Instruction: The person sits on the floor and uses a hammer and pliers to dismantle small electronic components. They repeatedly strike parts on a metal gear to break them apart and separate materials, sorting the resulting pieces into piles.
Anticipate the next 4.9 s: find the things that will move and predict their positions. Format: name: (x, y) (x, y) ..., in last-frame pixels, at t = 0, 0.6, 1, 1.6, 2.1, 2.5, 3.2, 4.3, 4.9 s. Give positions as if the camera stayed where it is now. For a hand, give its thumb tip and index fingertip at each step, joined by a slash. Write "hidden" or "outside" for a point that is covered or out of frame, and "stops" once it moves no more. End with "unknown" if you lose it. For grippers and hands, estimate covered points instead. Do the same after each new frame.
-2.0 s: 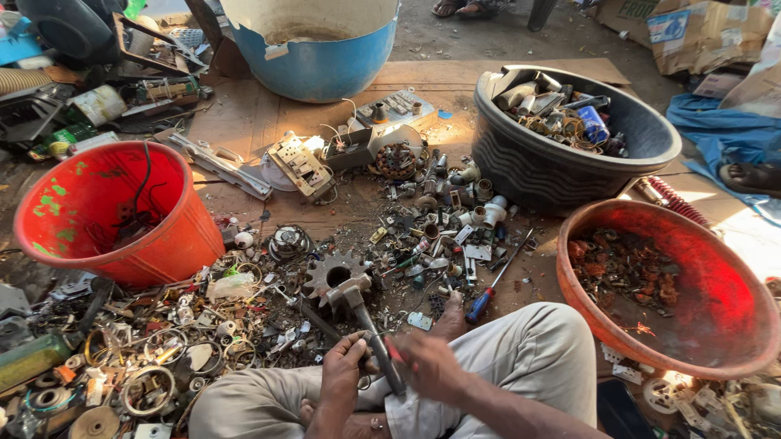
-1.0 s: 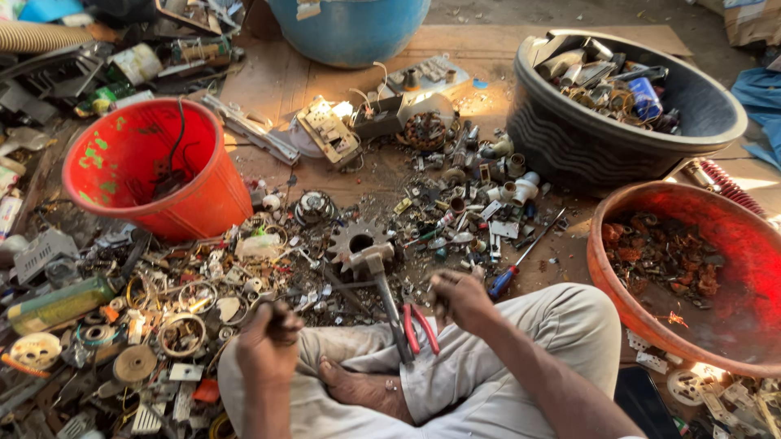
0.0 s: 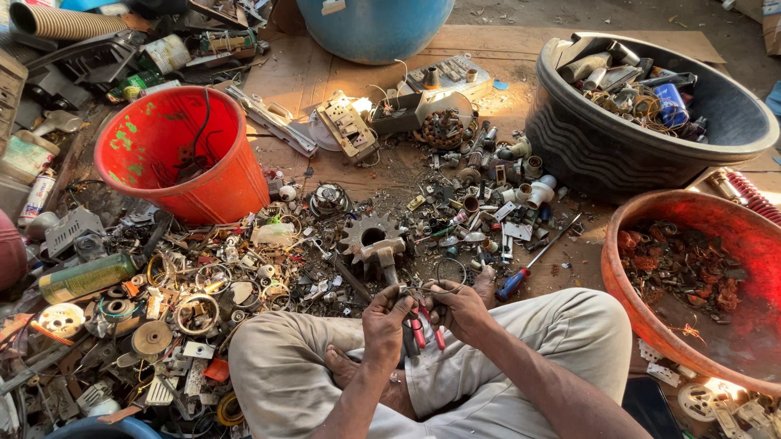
thin dark wire piece: (417, 296) (434, 302) (448, 318) (456, 341) (455, 354) (352, 280) hidden hidden hidden
left hand: (408, 298)/(407, 287) (415, 306)/(413, 296) (413, 312)/(414, 296) (420, 326)/(423, 305) (443, 345)/(448, 317) (345, 275)/(338, 251) (321, 271)/(311, 257) (329, 274)/(319, 260) (336, 276)/(324, 263)
right hand: (436, 286)/(429, 289) (431, 294)/(421, 291) (418, 313)/(411, 299) (425, 328)/(422, 313) (463, 331)/(460, 333) (636, 363)/(631, 363) outside (498, 225)/(506, 226) (495, 231)/(503, 228)

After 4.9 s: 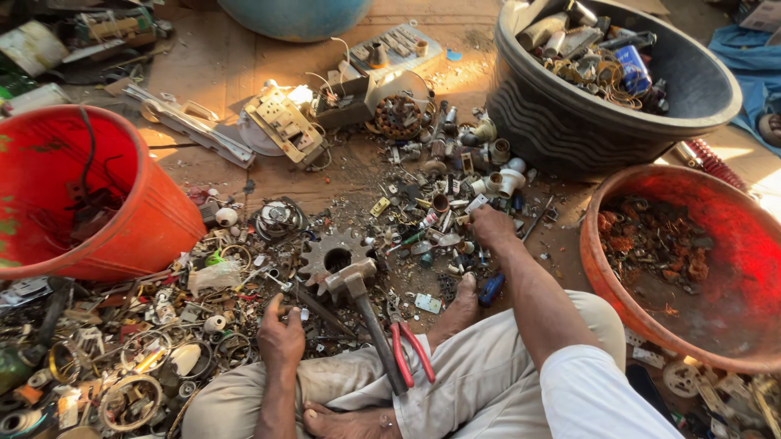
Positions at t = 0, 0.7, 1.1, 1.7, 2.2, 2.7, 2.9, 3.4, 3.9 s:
small round metal fitting: (471, 219) (477, 230) (529, 181) hidden hidden hidden hidden hidden hidden
left hand: (295, 308)/(279, 294) (300, 309)/(282, 296) (300, 312)/(284, 299) (299, 307)/(284, 295) (304, 304)/(289, 293) (307, 304)/(293, 290) stops
right hand: (467, 226)/(474, 221) (490, 239)/(469, 215) (530, 173)/(526, 169) (470, 210)/(460, 205) (479, 209)/(475, 207) (462, 203)/(458, 199) (483, 217)/(486, 210) (496, 205)/(501, 206) (464, 228)/(478, 230)

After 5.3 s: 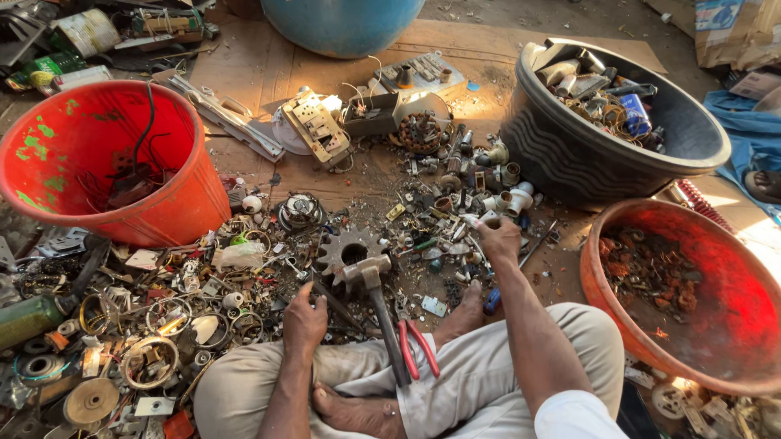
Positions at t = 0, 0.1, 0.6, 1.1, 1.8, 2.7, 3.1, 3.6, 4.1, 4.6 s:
brass and white lamp socket: hidden hidden (476, 243) (430, 246) (359, 302) (326, 285) (309, 287) stops
left hand: (321, 297)/(310, 285) (320, 296)/(310, 283) (320, 296)/(310, 283) (322, 295)/(312, 281) (359, 315)/(358, 291) (327, 293)/(323, 274) (295, 282)/(310, 286) stops
right hand: (477, 222)/(486, 224) (488, 227)/(496, 231) (475, 248)/(470, 241) (433, 256)/(435, 242) (370, 311)/(366, 292) (377, 313)/(384, 292) (391, 302)/(392, 291) (393, 327)/(395, 327) (395, 323)/(396, 321) (391, 319)/(397, 312)

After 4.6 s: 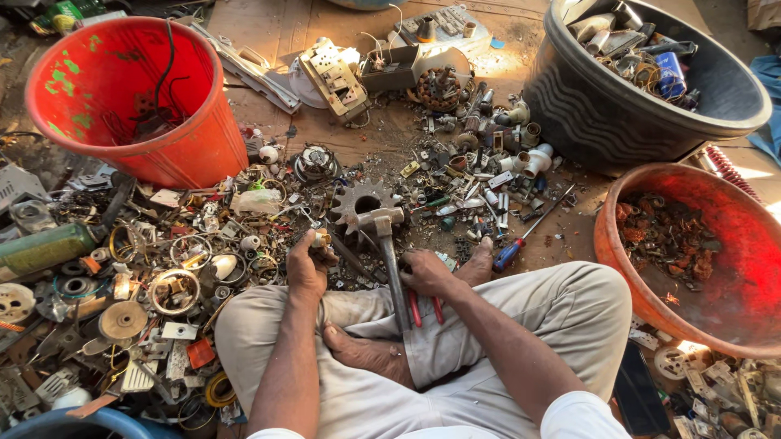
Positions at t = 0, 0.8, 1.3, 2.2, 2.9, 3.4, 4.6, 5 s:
brass and white lamp socket: (320, 239) (323, 237) (319, 244) (321, 247) (318, 260) (325, 270) (360, 294) (361, 295)
small green-handled screwdriver: (434, 204) (434, 204) (434, 204) (434, 204) (441, 218) (410, 259) (392, 303) (393, 304)
left hand: (309, 232)/(322, 232) (312, 229)/(325, 228) (309, 235)/(320, 237) (313, 237)/(329, 238) (309, 246)/(321, 253) (314, 259)/(324, 266) (349, 271)/(359, 284) (351, 271)/(361, 285)
right hand: (400, 273)/(406, 266) (475, 236)/(480, 233) (536, 188)/(538, 178) (441, 212)/(440, 206) (448, 219)/(448, 216) (430, 263)/(417, 260) (403, 316)/(390, 295) (405, 317)/(389, 296)

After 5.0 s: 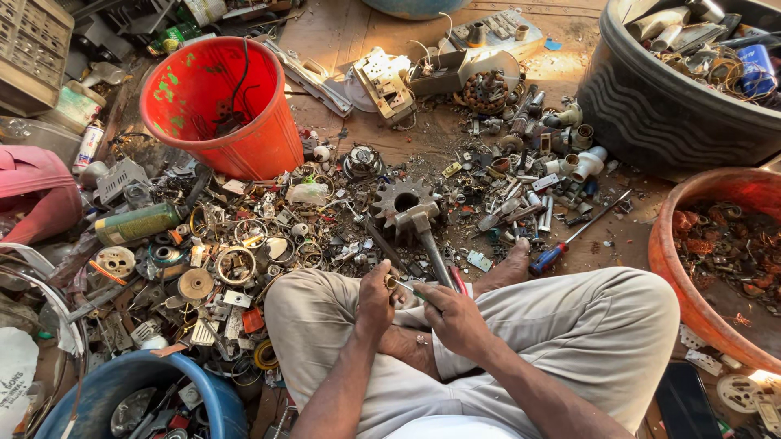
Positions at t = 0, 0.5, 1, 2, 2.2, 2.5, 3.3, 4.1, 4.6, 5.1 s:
brass and white lamp socket: (392, 284) (405, 293) (404, 287) (401, 283) stops
small green-handled screwdriver: (417, 293) (428, 305) (424, 293) (420, 281) (419, 284) (418, 282) (418, 287) (423, 284) stops
left hand: (384, 261)/(393, 275) (406, 276)/(410, 293) (409, 276)/(408, 282) (398, 264)/(400, 280) (396, 263)/(399, 279) (397, 263)/(401, 280) (393, 262)/(397, 277) (399, 274)/(405, 281) (392, 265)/(399, 277) (396, 266)/(400, 281)
right hand: (427, 306)/(414, 285) (430, 303)/(429, 315) (433, 304)/(422, 290) (428, 284)/(425, 276) (430, 291)/(433, 290) (429, 292)/(424, 277) (431, 297)/(418, 284) (427, 292)/(431, 290) (421, 297)/(423, 286) (430, 293)/(427, 289)

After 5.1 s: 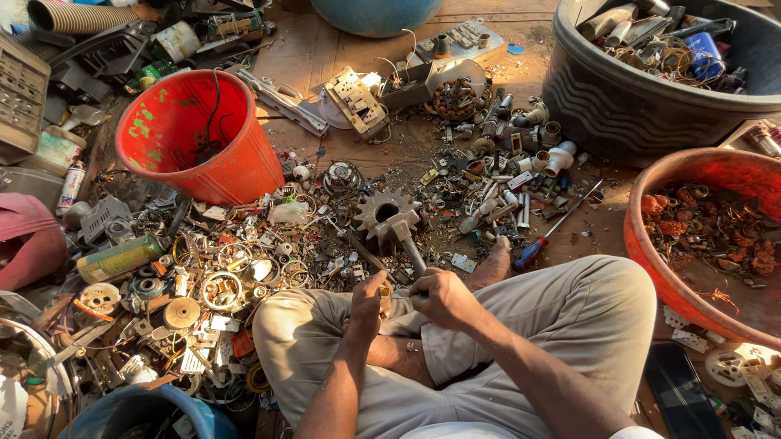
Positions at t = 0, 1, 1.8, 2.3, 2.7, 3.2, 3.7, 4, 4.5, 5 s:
small green-handled screwdriver: (412, 294) (396, 305) (396, 300) (396, 301) (396, 298) (395, 296) (400, 303) (403, 294) (400, 299) (401, 306)
left hand: (382, 276)/(387, 290) (370, 279)/(380, 289) stops
right hand: (415, 299)/(412, 295) (396, 314)/(395, 311) (403, 312)/(389, 297) (399, 306)/(407, 306) (403, 315)/(399, 302) (404, 314)/(400, 296) (402, 311)/(408, 304) (413, 297)/(414, 289) (400, 307)/(396, 295) (401, 308)/(399, 306)

